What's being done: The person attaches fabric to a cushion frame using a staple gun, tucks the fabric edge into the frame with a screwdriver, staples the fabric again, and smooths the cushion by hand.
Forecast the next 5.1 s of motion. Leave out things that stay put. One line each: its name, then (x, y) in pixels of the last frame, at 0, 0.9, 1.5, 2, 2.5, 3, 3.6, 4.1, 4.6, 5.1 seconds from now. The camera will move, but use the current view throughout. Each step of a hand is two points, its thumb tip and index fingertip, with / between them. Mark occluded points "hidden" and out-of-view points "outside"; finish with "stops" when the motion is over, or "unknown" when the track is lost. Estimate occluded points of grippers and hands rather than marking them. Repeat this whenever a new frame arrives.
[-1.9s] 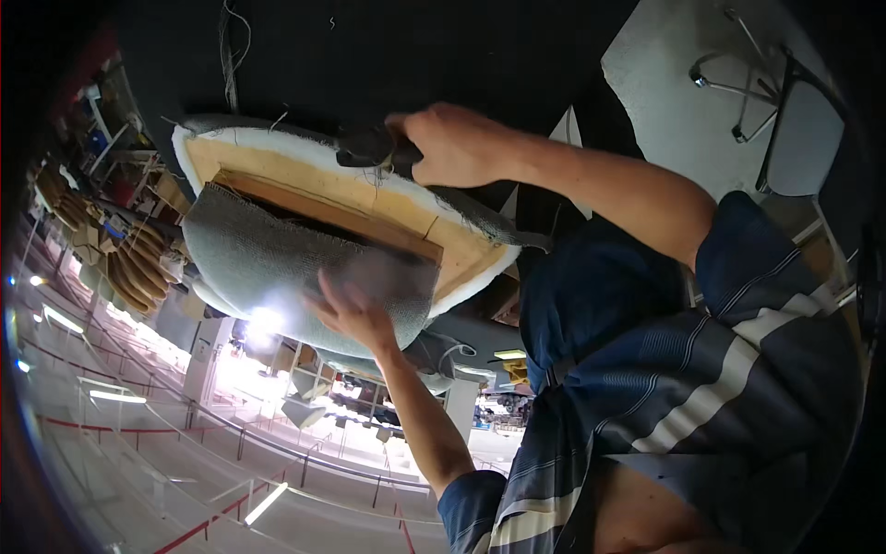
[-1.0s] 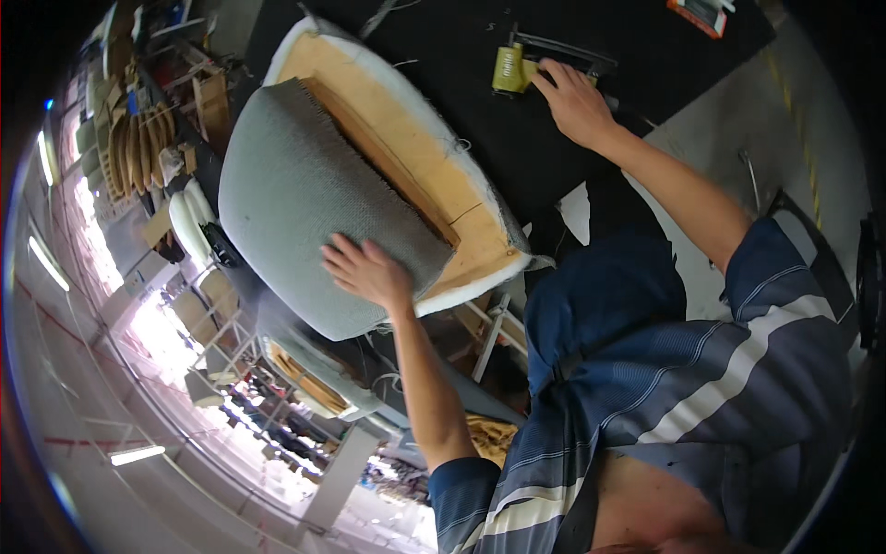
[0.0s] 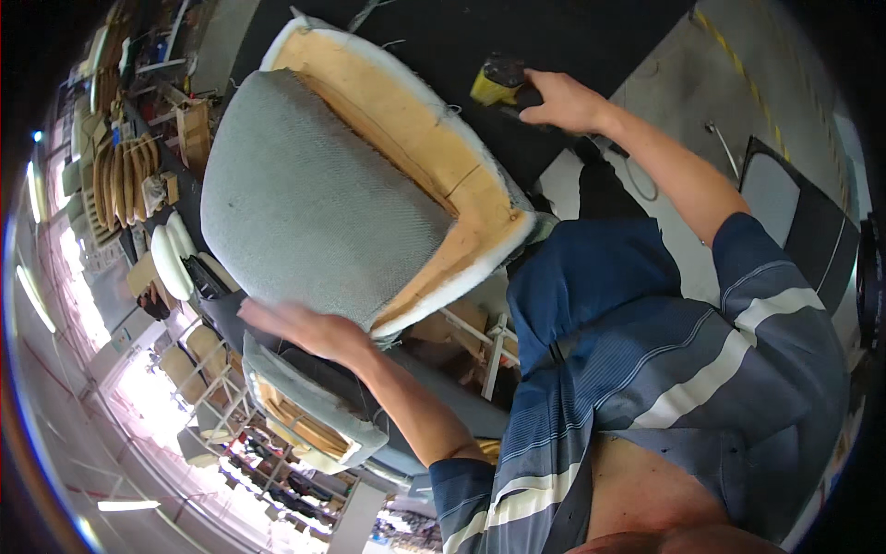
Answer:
yellow and black pneumatic staple gun: (512, 89) (459, 186) (445, 184) (437, 191) (445, 184) (439, 191) (444, 196) (454, 193) stops
left hand: (283, 305)/(249, 304) (398, 228)/(369, 210) (404, 227)/(379, 207) (402, 229)/(371, 211) (393, 222)/(351, 206) unknown
right hand: (526, 110)/(517, 78) (467, 205)/(473, 208) (456, 205)/(456, 205) (450, 213)/(457, 217) (454, 202)/(455, 203) (453, 208)/(451, 208) (455, 214)/(455, 215) (465, 211)/(461, 208) (463, 211)/(456, 209) (461, 216)/(456, 215)

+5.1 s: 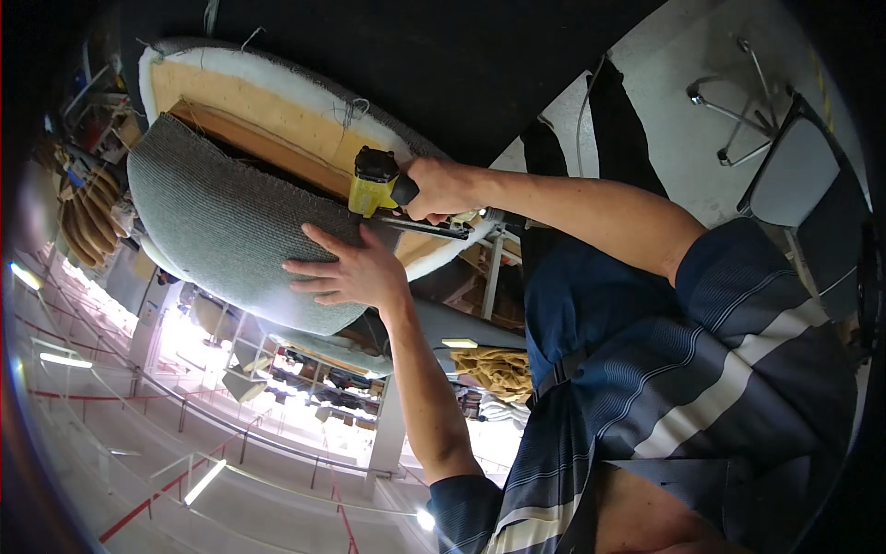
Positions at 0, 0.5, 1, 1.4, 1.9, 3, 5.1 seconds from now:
yellow and black pneumatic staple gun: (396, 191) (401, 195) (419, 191) (422, 190) (412, 200) (426, 203) outside
left hand: (362, 228)/(305, 226) (367, 229)/(301, 226) (356, 237)/(301, 238) (359, 242)/(306, 244) (372, 235)/(314, 237) (379, 252)/(322, 239) (467, 265)/(453, 256)
right hand: (410, 215)/(405, 208) (417, 218)/(427, 217) (434, 214)/(427, 205) (435, 215)/(422, 206) (431, 222)/(425, 213) (443, 225)/(432, 215) outside

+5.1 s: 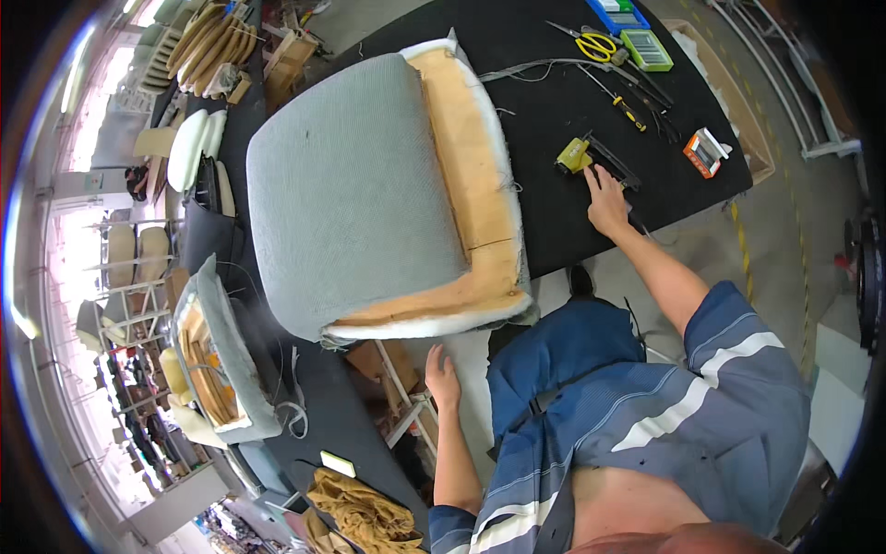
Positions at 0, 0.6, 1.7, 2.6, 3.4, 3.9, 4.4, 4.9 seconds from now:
yellow and black pneumatic staple gun: (595, 163) (595, 163) (598, 146) (611, 134) stops
screwdriver with yellow and black handle: (616, 100) (616, 100) (616, 100) (616, 100) (616, 100) (616, 100) (614, 100) (592, 131)
left hand: (446, 361)/(437, 348) (357, 188)/(329, 174) (412, 154)/(383, 120) (496, 372)/(481, 369) (469, 354)/(470, 348) (513, 349)/(511, 344) (543, 368)/(539, 364) (465, 324)/(462, 318)
right hand: (598, 196)/(587, 167) (593, 191)/(590, 173) (590, 196)/(587, 177) (616, 162)/(612, 142) (625, 261)/(623, 244) (633, 138)/(636, 122) (620, 115)/(622, 101) (596, 147)/(591, 138)

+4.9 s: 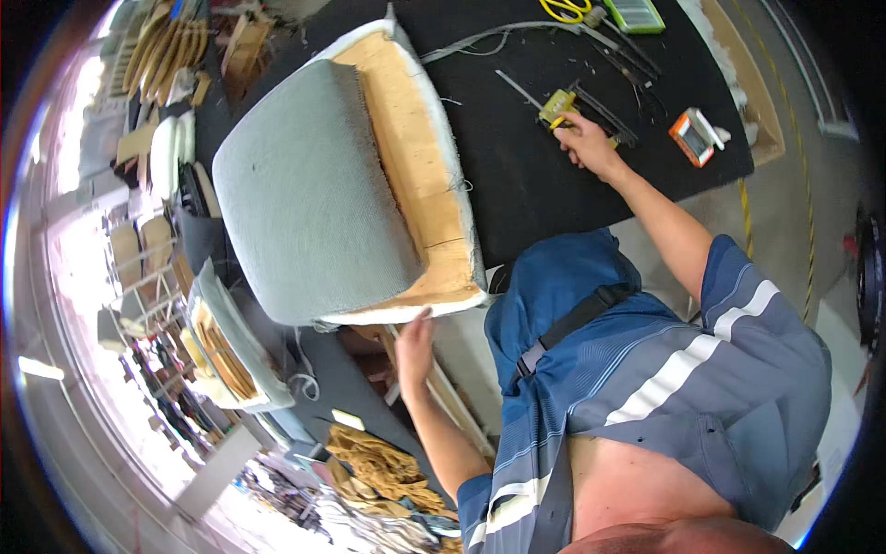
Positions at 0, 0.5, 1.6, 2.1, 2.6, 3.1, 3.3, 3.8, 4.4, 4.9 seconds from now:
screwdriver with yellow and black handle: (551, 118) (456, 206) (397, 195) (399, 194) (394, 200) (388, 199) (389, 198) (385, 200) (429, 164) (403, 181)
left hand: (427, 320)/(427, 311) (295, 114)/(281, 101) stops
right hand: (559, 131)/(556, 117) (463, 226)/(462, 207) (404, 215)/(406, 193) (405, 213)/(407, 191) (402, 209)/(391, 204) (394, 205)/(388, 218) (397, 200)/(393, 215) (397, 197)/(381, 221) (426, 177)/(420, 183) (407, 200)/(412, 181)

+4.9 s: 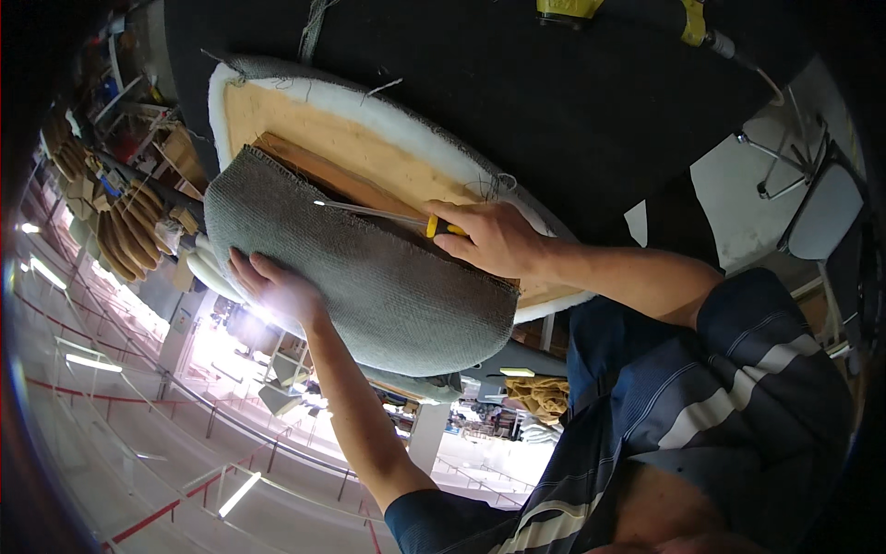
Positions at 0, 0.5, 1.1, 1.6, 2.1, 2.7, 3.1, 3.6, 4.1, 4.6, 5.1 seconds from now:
screwdriver with yellow and black handle: (422, 223) (423, 217) (421, 215) (421, 224) (418, 226) (410, 241) (409, 243) (403, 216) (463, 215) (438, 225) (437, 227)
right hand: (444, 243)/(434, 209) (448, 231)/(427, 202) (442, 232)/(427, 200) (443, 243)/(426, 212) (443, 239)/(426, 210) (424, 229)/(431, 253) (419, 230)/(423, 268) (420, 197)/(413, 250) (477, 234)/(478, 211) (456, 245)/(438, 221) (460, 241)/(439, 225)

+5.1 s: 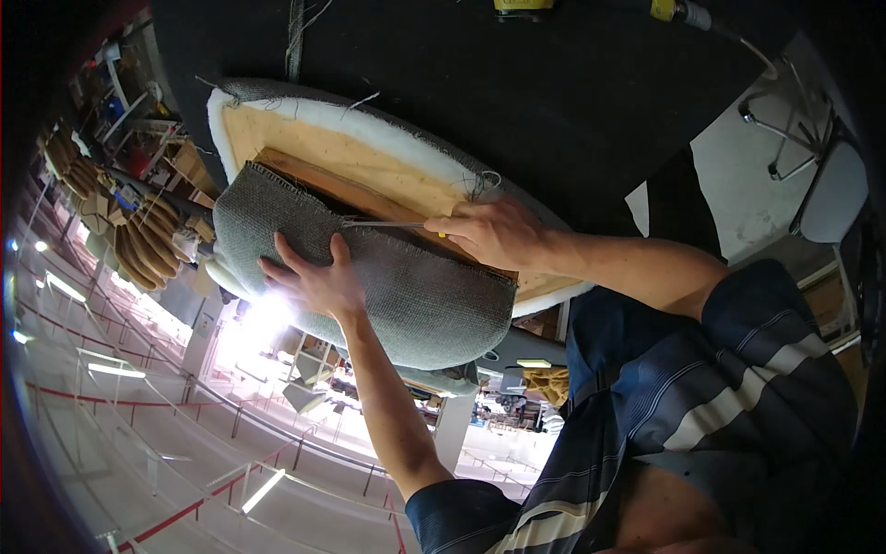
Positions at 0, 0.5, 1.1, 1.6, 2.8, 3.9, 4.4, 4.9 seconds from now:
screwdriver with yellow and black handle: (432, 226) (432, 235) (428, 242) (425, 253) (405, 207) (409, 219) stops
left hand: (337, 239)/(275, 236) (338, 237)/(277, 236) (337, 237)/(277, 235) (327, 235)/(276, 238) (290, 247)/(260, 245) (294, 246)/(263, 245) (315, 220)/(255, 238) (314, 220)/(255, 236)
right hand: (455, 238)/(433, 224) (449, 249)/(431, 230) (435, 239)/(443, 242) (435, 236)/(442, 274) (424, 220)/(408, 196) (425, 234)/(410, 219) (429, 233)/(413, 213) (427, 232)/(409, 211)

